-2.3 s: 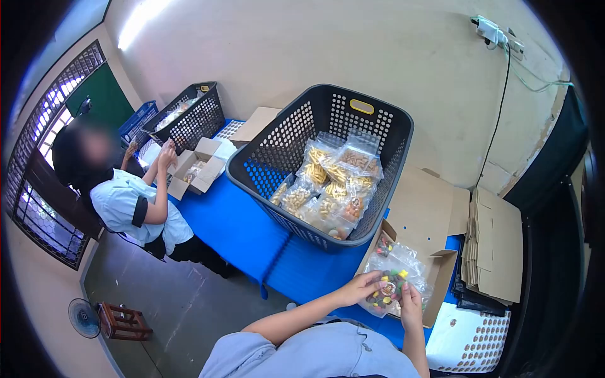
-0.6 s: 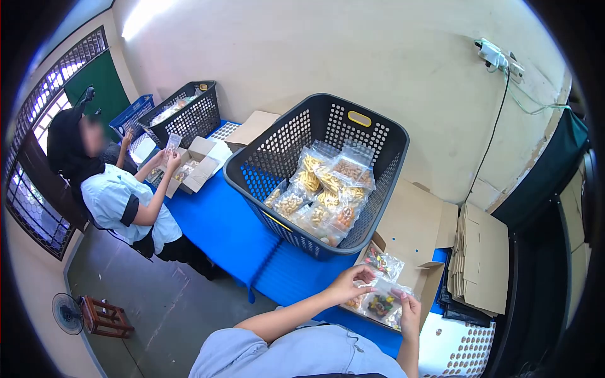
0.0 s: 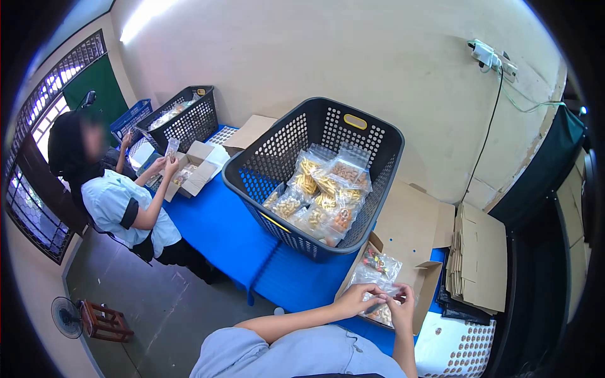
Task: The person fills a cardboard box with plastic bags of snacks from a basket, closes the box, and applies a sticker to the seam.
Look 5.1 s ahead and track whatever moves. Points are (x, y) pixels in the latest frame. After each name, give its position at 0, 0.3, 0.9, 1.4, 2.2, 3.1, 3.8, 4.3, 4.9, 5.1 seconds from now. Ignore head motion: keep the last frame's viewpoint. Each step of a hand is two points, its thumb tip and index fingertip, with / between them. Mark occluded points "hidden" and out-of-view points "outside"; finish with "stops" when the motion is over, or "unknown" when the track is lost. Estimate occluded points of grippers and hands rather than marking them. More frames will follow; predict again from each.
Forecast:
bag of multicolored candies: (378, 297) (372, 302) (378, 300) (376, 303) (382, 289) (381, 297) (398, 286) (387, 292) (385, 296) (377, 300)
left hand: (382, 303)/(384, 296) (377, 285)/(382, 280) (382, 296)/(389, 293) (369, 293)/(376, 291) (378, 289)/(379, 286) (378, 287)/(380, 285) (403, 281)/(408, 272) (376, 260)/(394, 266) (364, 298)/(377, 279) (359, 303)/(370, 280)
right hand: (385, 296)/(393, 286) (397, 293)/(396, 295) (389, 290)/(399, 283) (394, 294)/(383, 291) (388, 291)/(393, 273) (389, 289)/(381, 288) (412, 277)/(435, 261) (401, 286)/(387, 284) (396, 295)/(396, 295) (384, 304)/(386, 305)

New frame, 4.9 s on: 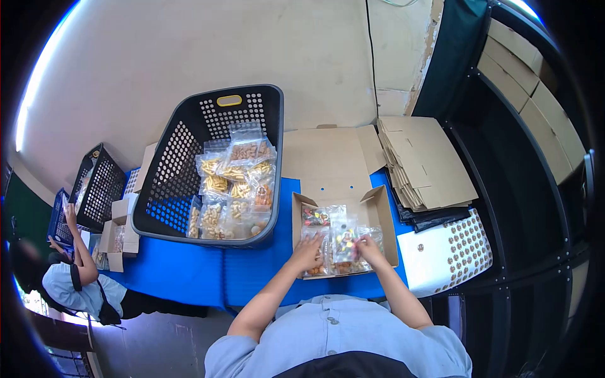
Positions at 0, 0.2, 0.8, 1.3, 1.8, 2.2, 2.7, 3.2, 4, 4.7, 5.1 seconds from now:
bag of multicolored candies: (344, 246) (340, 252) (337, 252) (351, 245) (341, 251) (337, 250) (329, 255) (348, 250) (330, 254) stops
left hand: (324, 259)/(325, 235) (323, 265)/(321, 239) (321, 266)/(319, 241) (320, 262)/(314, 242) (324, 266)/(310, 246) (324, 261)/(310, 242) (323, 259)/(317, 241) (327, 266)/(318, 241) (326, 263)/(320, 246) (321, 258)/(324, 239) (248, 198)/(258, 187)
right hand: (354, 240)/(354, 240) (349, 253)/(352, 252) (349, 252)/(355, 249) (357, 242)/(359, 240) (350, 249)/(350, 247) (346, 248)/(344, 246) (337, 254)/(340, 254) (355, 243)/(356, 243) (338, 258)/(339, 258) (352, 244)/(352, 241) (342, 203)/(339, 194)

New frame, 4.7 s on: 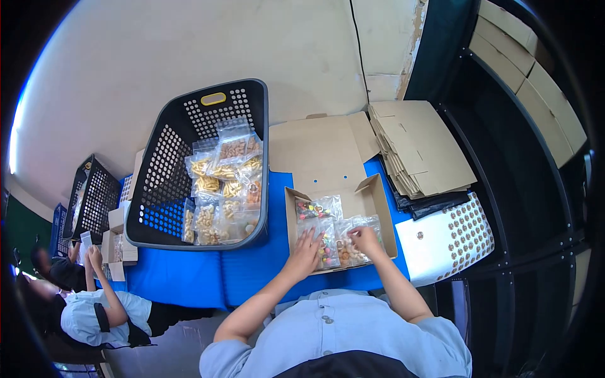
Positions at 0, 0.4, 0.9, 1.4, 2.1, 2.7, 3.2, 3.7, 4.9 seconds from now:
bag of cashews: (230, 209) (230, 209) (230, 209) (234, 203) (238, 118) (330, 223) (315, 237) (326, 240) (335, 251)
left hand: (318, 254)/(319, 234) (231, 204)/(239, 192) (204, 159)/(205, 155) (235, 217)/(235, 200) (237, 142)/(223, 132) (328, 233)/(323, 219) (305, 241)/(302, 227) (337, 258)/(318, 239) (344, 261)/(331, 235)
right hand: (349, 236)/(349, 233) (334, 198)/(331, 188) (230, 173)/(227, 171) (242, 189)/(243, 188) (253, 121)/(245, 115) (335, 227)/(330, 221) (328, 239)/(317, 236) (330, 241)/(324, 231) (345, 231)/(340, 232)

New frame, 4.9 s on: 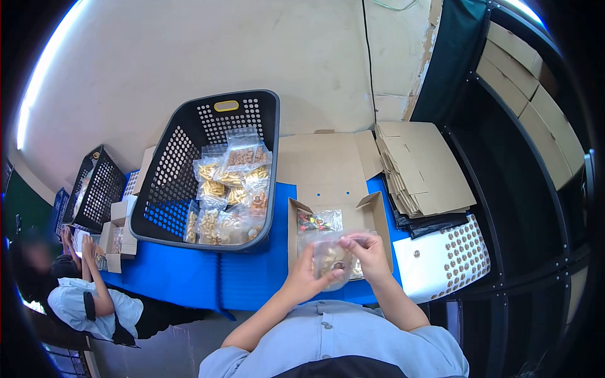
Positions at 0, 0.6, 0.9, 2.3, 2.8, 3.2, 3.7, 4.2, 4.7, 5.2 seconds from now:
bag of cashews: (333, 260) (335, 238) (329, 261) (352, 241) (348, 257) (348, 255) (344, 265) stops
bag of round orange snacks: (247, 232) (247, 232) (247, 232) (247, 232) (247, 232) (247, 232) (247, 232) (247, 232) (239, 204) (244, 204)
left hand: (340, 270)/(330, 245) (325, 272)/(327, 233) (333, 255)/(329, 235) (325, 249)/(320, 231) (322, 272)/(324, 257) (323, 264)/(326, 246) (233, 139)/(228, 140) (252, 207)/(251, 204) (234, 191)/(236, 186) (231, 219)/(227, 213)
right hand: (344, 241)/(338, 242) (352, 239)/(340, 224) (338, 240)/(346, 222) (353, 236)/(358, 224) (343, 249)/(355, 242) (352, 244)/(367, 240) (271, 173)/(262, 159) (246, 199)/(247, 191) stops

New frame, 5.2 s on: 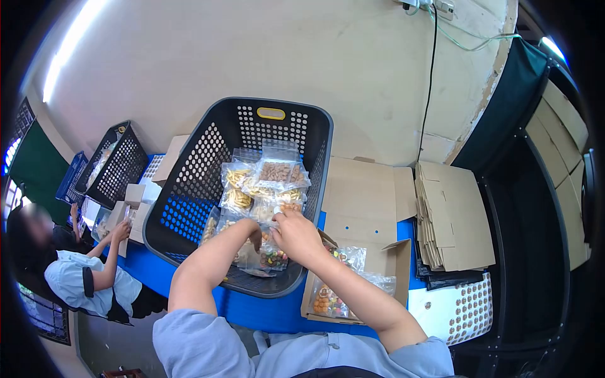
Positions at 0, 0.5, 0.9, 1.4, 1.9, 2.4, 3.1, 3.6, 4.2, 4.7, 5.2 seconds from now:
bag of cashews: hidden (252, 242) (310, 164) (359, 307) (378, 319) (386, 315) (368, 312) (355, 311) (376, 305) (366, 313) (377, 318)
left hand: (252, 235)/(249, 227) (251, 233)/(250, 226) (269, 159)/(272, 163) (328, 282)/(339, 279) (357, 298)/(362, 279) (361, 295)/(366, 277) (361, 307)/(354, 276) (361, 305)/(355, 281) (348, 288)/(346, 262) (358, 296)/(364, 286) (368, 298)/(372, 286)
right hand: (275, 231)/(279, 222) (274, 230)/(278, 222) (313, 222)/(303, 223) (356, 305)/(355, 284) (372, 296)/(369, 283) (377, 297)/(374, 282) (363, 301)/(363, 289) (368, 290)/(363, 288) (375, 290)/(374, 271) (375, 289)/(370, 281) (373, 287)/(383, 271)

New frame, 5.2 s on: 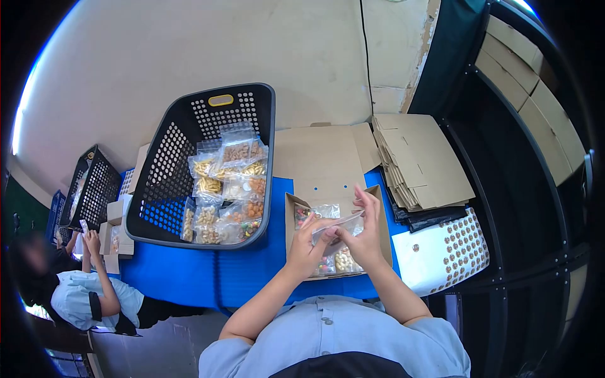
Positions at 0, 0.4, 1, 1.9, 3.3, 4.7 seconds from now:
bag of cashews: (336, 234) (335, 250) (373, 248) (366, 244) stops
bag of brown nuts: hidden hidden hidden hidden (301, 221) (317, 249)
left hand: (335, 232)/(338, 222) (319, 229)/(330, 229) (324, 258)/(321, 251) (239, 168)/(240, 168) (297, 225)/(304, 220) (310, 240)/(317, 240)
right hand: (338, 220)/(343, 202) (345, 226)/(331, 222) (379, 244)/(384, 219) (345, 204)/(343, 185) (347, 179)/(347, 164) (322, 242)/(317, 242)

